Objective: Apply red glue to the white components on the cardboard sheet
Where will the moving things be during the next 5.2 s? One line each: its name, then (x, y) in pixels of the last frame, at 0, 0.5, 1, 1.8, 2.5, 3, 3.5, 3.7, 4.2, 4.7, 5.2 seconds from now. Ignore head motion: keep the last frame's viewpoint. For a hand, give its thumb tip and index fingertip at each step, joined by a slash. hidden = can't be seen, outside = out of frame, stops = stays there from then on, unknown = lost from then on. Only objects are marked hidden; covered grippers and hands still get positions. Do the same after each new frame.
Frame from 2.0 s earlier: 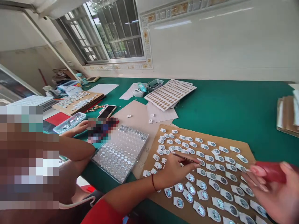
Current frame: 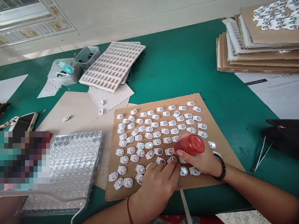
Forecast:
metal tweezers: (183, 197) (183, 199) (183, 197) (183, 196) (179, 190) (176, 187) (174, 186) (173, 186) (173, 183) (171, 181) (170, 180)
left hand: (173, 174)/(179, 168) (173, 174)/(179, 167) (173, 173)/(179, 168) (174, 172)/(180, 168) (173, 171)/(179, 166) (173, 169)/(180, 164) (173, 169)/(180, 163) (173, 169)/(180, 163) (172, 167)/(180, 162) (171, 166)/(178, 161) (169, 166)/(178, 161)

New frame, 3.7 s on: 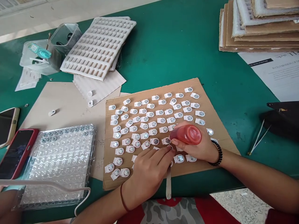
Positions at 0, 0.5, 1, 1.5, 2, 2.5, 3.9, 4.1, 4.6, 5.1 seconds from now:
red glue squeeze bottle: (186, 134) (186, 135) (186, 134) (187, 134) (186, 134) (213, 119) (188, 130) stops
metal tweezers: (169, 175) (168, 173) (166, 170) (165, 169) (165, 169) (148, 138) (155, 143) stops
left hand: (168, 159)/(176, 152) (167, 157)/(176, 151) (166, 156)/(174, 150) (164, 156)/(174, 151) (163, 157)/(173, 151) (163, 140)/(164, 138) (165, 143)/(168, 143) stops
right hand: (171, 140)/(175, 136) (171, 140)/(175, 136) (171, 140)/(176, 137) (171, 140)/(176, 137) (172, 140)/(177, 136) (205, 116)/(196, 121) (173, 136)/(178, 134) (173, 138)/(177, 133) (172, 139)/(176, 135) (173, 135)/(176, 135)

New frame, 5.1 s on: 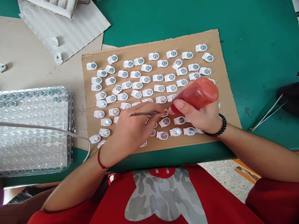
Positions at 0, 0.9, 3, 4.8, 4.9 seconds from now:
red glue squeeze bottle: (195, 96) (197, 93) (200, 90) (209, 84) (227, 70)
metal tweezers: (145, 114) (145, 113) (142, 113) (142, 113) (141, 109)
right hand: (173, 102)/(176, 104) (174, 100)/(179, 105) (175, 98)/(180, 99) (183, 90)/(188, 99) (207, 71)/(203, 81)

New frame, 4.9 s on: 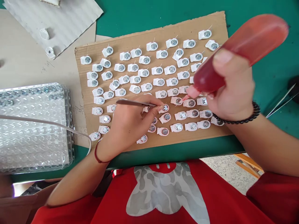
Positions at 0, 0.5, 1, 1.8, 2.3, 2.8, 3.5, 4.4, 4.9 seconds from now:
red glue squeeze bottle: (237, 55) (241, 54) (245, 54) (138, 47) (127, 86) (128, 93) (128, 94) (136, 98) (141, 100)
metal tweezers: (139, 104) hidden (92, 139) (92, 145) (95, 147) (97, 147) (97, 145) (114, 143) (109, 142)
left hand: (157, 107)/(160, 106) (81, 69)/(79, 63) (108, 121)/(113, 116) (102, 123)/(115, 117) (107, 123)/(117, 117) (107, 122)/(117, 118) (106, 123)/(117, 118) (112, 124)/(120, 121) (108, 124)/(119, 118)

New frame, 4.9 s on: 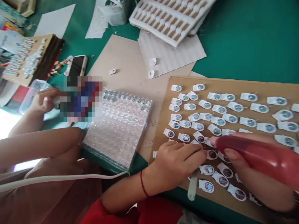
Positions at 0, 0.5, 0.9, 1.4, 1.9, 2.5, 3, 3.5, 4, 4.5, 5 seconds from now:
red glue squeeze bottle: (259, 158) (257, 151) (260, 155) (262, 158) (297, 171) (253, 168) (252, 167) (253, 167) (255, 162) (260, 160) (262, 157)
metal tweezers: (194, 175) (186, 172) (187, 172) (187, 171) (181, 156) (179, 130) (179, 131) (177, 132) (174, 132) stops
left hand: (200, 158)/(205, 153) (194, 154)/(204, 151) (195, 154)/(204, 150) (197, 154)/(205, 151) (194, 146)/(203, 147) (197, 137)/(197, 136) (197, 138)/(197, 136) (198, 138)/(198, 138) (193, 137)/(196, 137) stops
right hand: (221, 149)/(228, 137) (223, 144)/(233, 134) (223, 144)/(234, 136) (223, 146)/(236, 143) (242, 158)/(247, 144) (217, 157)/(225, 145) (216, 157)/(222, 145) (215, 157)/(223, 145) (219, 155)/(229, 150) (222, 149)/(234, 149) (223, 148)/(237, 152)

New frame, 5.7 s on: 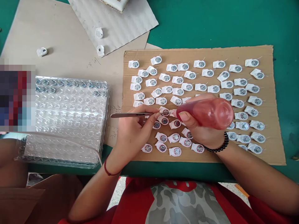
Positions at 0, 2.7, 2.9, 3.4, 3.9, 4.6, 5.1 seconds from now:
red glue squeeze bottle: (205, 114) outside outside (278, 144) (279, 146) (285, 143) (288, 144)
metal tweezers: (134, 115) (219, 200) (218, 199) (221, 200) (220, 200) (215, 196) (214, 195)
left hand: (157, 114)/(157, 113) (220, 171)/(226, 167) (219, 171)/(225, 167) (222, 171)/(227, 168) (222, 172)/(227, 167) (216, 168)/(225, 165) (215, 169)/(225, 165)
right hand: (177, 114)/(186, 113) outside (282, 159)/(281, 148) (238, 148)/(245, 147) (238, 147)/(245, 145) (243, 145)/(250, 144) (246, 144)/(252, 141)

